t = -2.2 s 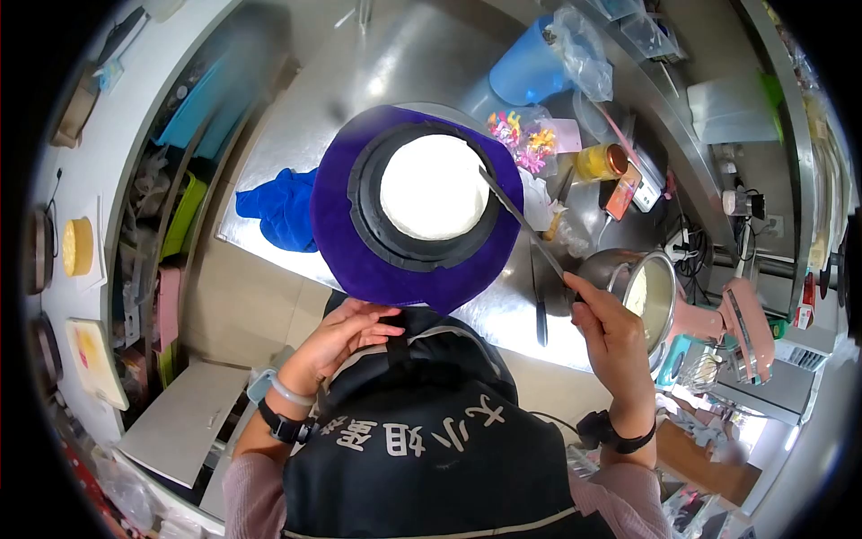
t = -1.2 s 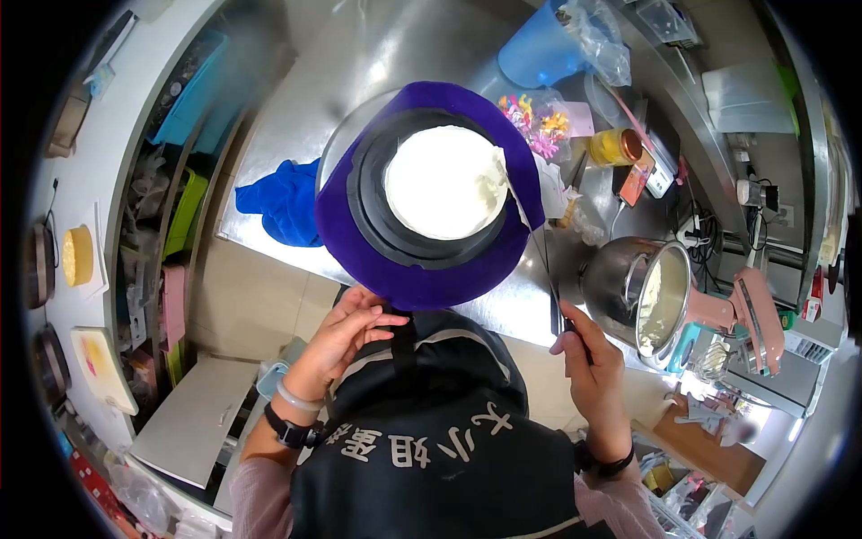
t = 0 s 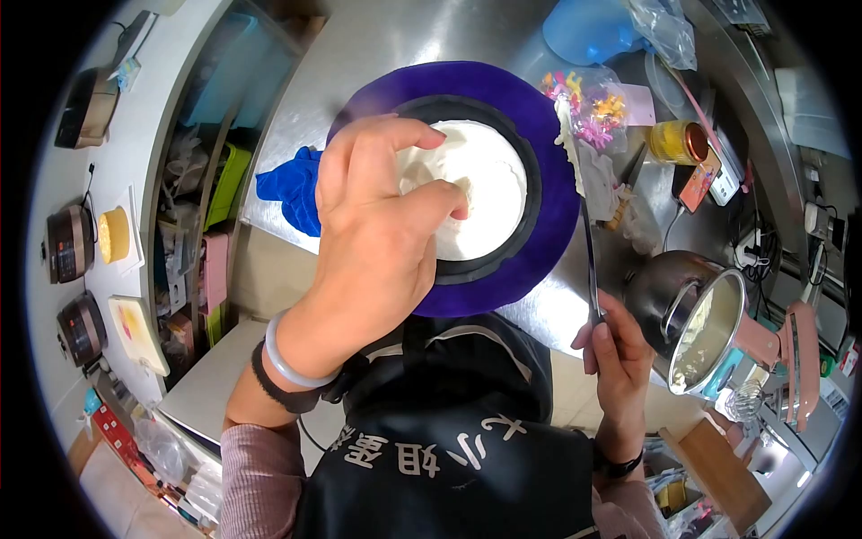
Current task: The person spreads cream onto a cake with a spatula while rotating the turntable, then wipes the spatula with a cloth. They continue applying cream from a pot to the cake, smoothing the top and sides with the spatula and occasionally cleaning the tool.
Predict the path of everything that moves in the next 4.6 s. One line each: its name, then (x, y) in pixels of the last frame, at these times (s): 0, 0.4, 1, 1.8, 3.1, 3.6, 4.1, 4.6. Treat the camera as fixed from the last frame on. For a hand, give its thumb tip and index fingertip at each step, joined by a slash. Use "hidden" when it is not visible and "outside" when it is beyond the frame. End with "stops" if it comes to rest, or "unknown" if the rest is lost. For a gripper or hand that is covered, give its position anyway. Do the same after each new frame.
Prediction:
long metal icing spatula with black handle: (630, 242) (662, 231) (622, 207) (606, 321) (500, 327) (669, 391) (656, 439) (646, 422)
cake turntable with purple mat: (454, 189) (454, 189) (454, 189) (454, 189) (430, 199) (446, 202) (456, 210) (440, 210)
white frosted cake on black board: (469, 190) (469, 190) (469, 190) (469, 190) (477, 170) (461, 163) (452, 162) (464, 167)
small white and pink wiping cloth: (598, 183) (598, 183) (598, 183) (571, 251) (582, 252) stops
left hand: (406, 204)/(456, 204) (372, 232)/(414, 232) (539, 365)/(564, 352) (575, 336)/(582, 279) (363, 311)/(379, 283) (363, 298)/(376, 266) (372, 301)/(395, 287) (368, 308)/(383, 292)

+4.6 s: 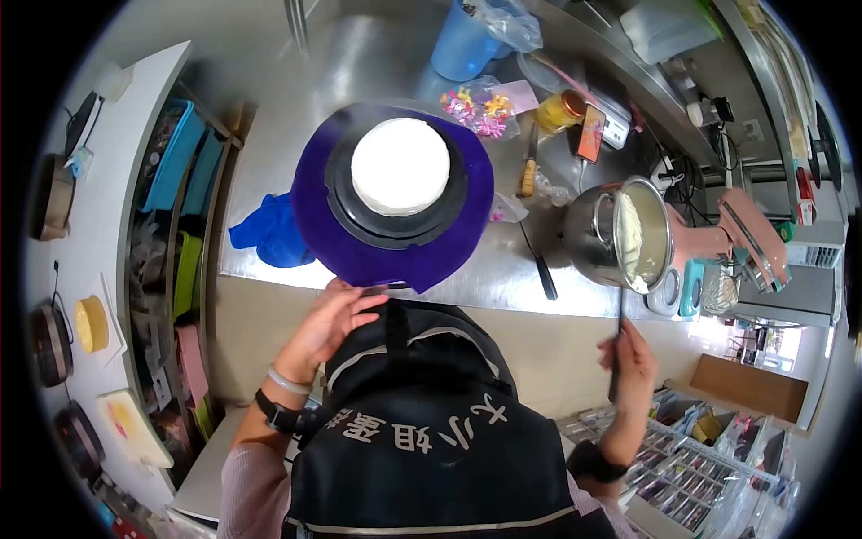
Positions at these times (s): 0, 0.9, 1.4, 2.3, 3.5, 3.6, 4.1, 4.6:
long metal icing spatula with black handle: (621, 307) (461, 232) (433, 248) (460, 224) (443, 215) (467, 208) (481, 221) (467, 221)
left hand: (357, 285)/(364, 274) (346, 289)/(357, 270) (368, 298)/(379, 276) (344, 291)/(354, 268) (361, 294)/(377, 278) (359, 294)/(373, 277) (352, 290)/(363, 275) (370, 296)/(382, 280)
right hand: (619, 335)/(618, 314) (497, 279)/(488, 252) (466, 292)/(456, 265) (491, 262)/(476, 234) (489, 248)/(471, 225) (507, 239)/(491, 216) (513, 272)/(505, 244) (493, 258)/(484, 231)

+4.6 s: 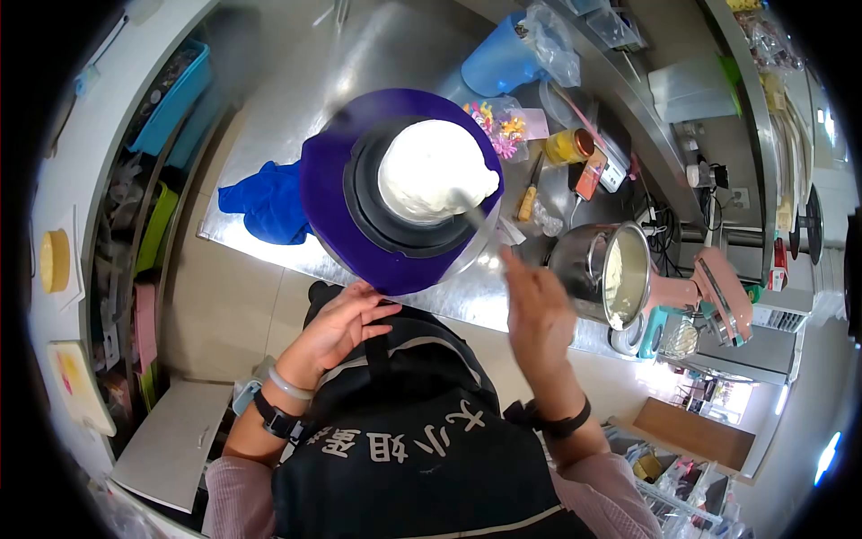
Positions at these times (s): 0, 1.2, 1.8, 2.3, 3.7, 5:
long metal icing spatula with black handle: (490, 234) (485, 224) (490, 168) (474, 186) (461, 188) (430, 167)
cake turntable with purple mat: (401, 190) (391, 193) (384, 195) (370, 200) (364, 209) (357, 217)
white frosted cake on black board: (432, 171) (429, 165) (425, 166) (418, 171) (398, 187) (392, 184)
left hand: (371, 290)/(382, 275) (369, 291)/(380, 277) (342, 280)/(350, 256) (322, 264)/(332, 241) (314, 261)/(333, 243) (322, 262)/(340, 243)
right hand: (507, 275)/(506, 247) (505, 281)/(502, 252) (556, 218)/(518, 176) (554, 204)/(490, 177) (541, 202)/(477, 181) (514, 177)/(456, 152)

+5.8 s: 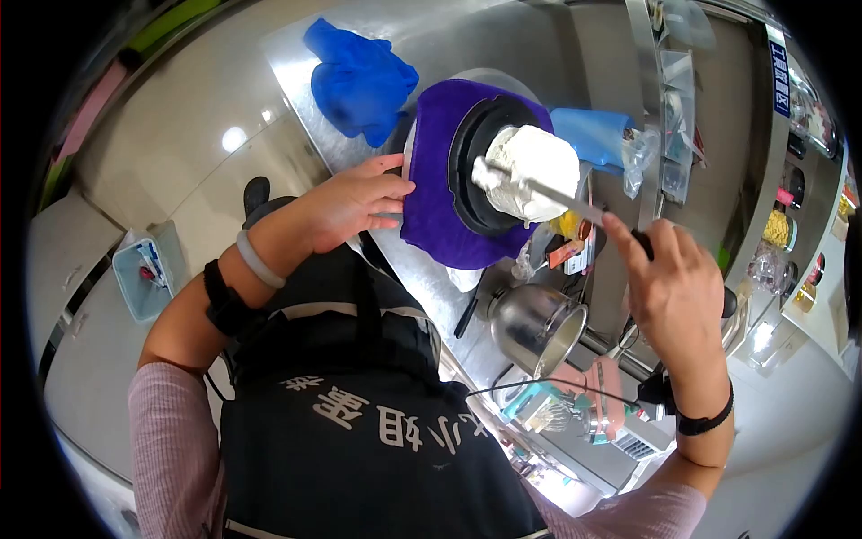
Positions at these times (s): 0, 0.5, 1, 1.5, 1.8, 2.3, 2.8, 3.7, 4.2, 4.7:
long metal icing spatula with black handle: (587, 212) (576, 219) (577, 197) (581, 223) (578, 230) (584, 219) (584, 209) (573, 220) (582, 205) (576, 228)
left hand: (415, 177)/(410, 159) (414, 178)/(408, 159) (412, 181)/(413, 168) (401, 153)/(405, 151) (395, 139)/(409, 141) (409, 169)/(417, 170) (413, 184)/(409, 184) (408, 184)/(410, 181) (412, 194)/(415, 186) (402, 173)/(408, 166)
right hand: (638, 257)/(620, 217) (616, 257)/(599, 214) (621, 240)/(604, 201) (617, 258)/(606, 222) (617, 265)/(601, 229) (624, 262)/(609, 222) (623, 263)/(607, 220) (613, 261)/(605, 228) (625, 250)/(610, 209) (621, 267)/(601, 227)

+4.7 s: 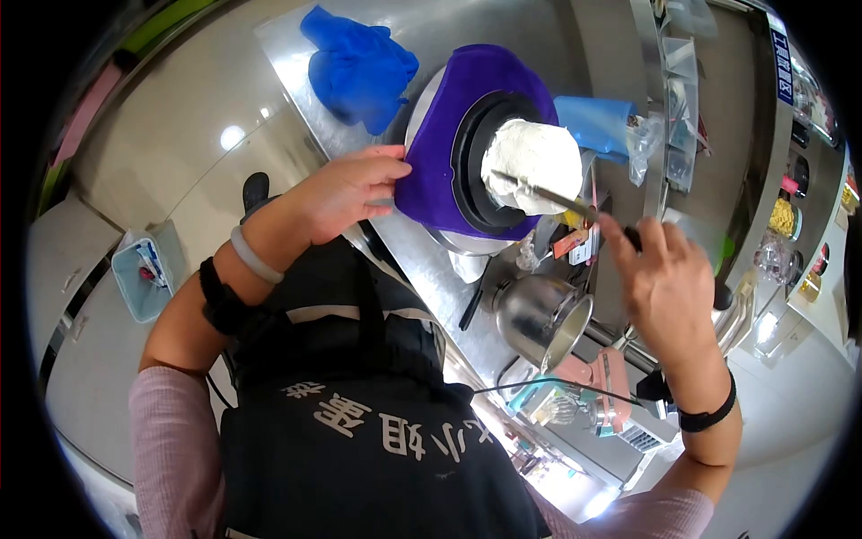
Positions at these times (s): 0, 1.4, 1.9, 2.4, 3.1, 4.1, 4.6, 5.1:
long metal icing spatula with black handle: (587, 212) (589, 202) (586, 198) (589, 182) (588, 201) (612, 204) (599, 201) (594, 209)
left hand: (404, 157)/(410, 152) (403, 157)/(405, 152) (405, 162)/(405, 151) (404, 158)/(403, 143) (403, 151)/(414, 149) (410, 137)/(415, 140) (408, 149)/(428, 170) (363, 86)/(410, 118)
right hand: (635, 251)/(613, 210) (647, 252)/(621, 202) (634, 242)/(610, 197) (650, 238)/(618, 190) (639, 233)/(617, 199) (653, 235)/(633, 197) (635, 228)/(620, 197) (642, 244)/(616, 205)

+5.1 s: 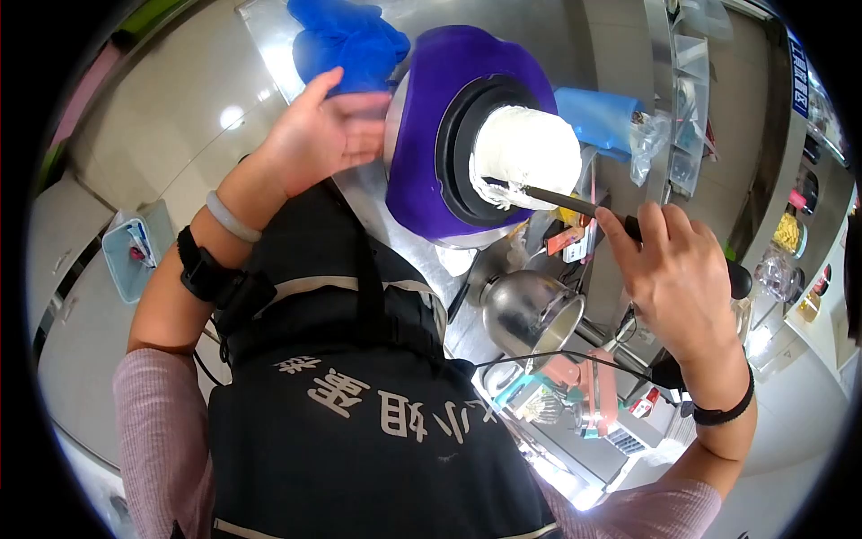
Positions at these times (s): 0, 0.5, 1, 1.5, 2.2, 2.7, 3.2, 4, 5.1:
long metal icing spatula with black handle: (587, 208) (590, 212) (592, 203) (602, 197) (603, 212) (609, 200) (613, 203) (623, 248) (523, 405)
cake turntable with purple mat: (467, 137) (472, 141) (469, 145) (464, 139) (477, 146) (474, 148) (476, 141) (493, 148) (485, 156)
white frosted cake on black board: (525, 156) (522, 152) (525, 147) (530, 150) (523, 156) (526, 147) (531, 150) (520, 152) (502, 136)
left hand: (342, 65)/(393, 99) (377, 123)/(410, 163) (350, 79)/(401, 116) (372, 127)/(411, 166) (354, 95)/(402, 137) (360, 107)/(402, 150) (373, 114)/(414, 155) (350, 77)/(395, 111) (389, 64)/(412, 100)
right hand: (640, 251)/(613, 204) (624, 246)/(618, 210) (636, 235)/(621, 198) (656, 233)/(626, 191) (652, 237)/(629, 207) (657, 227)/(635, 199) (662, 225)/(636, 199) (660, 274)/(649, 253) (514, 426)/(516, 413)

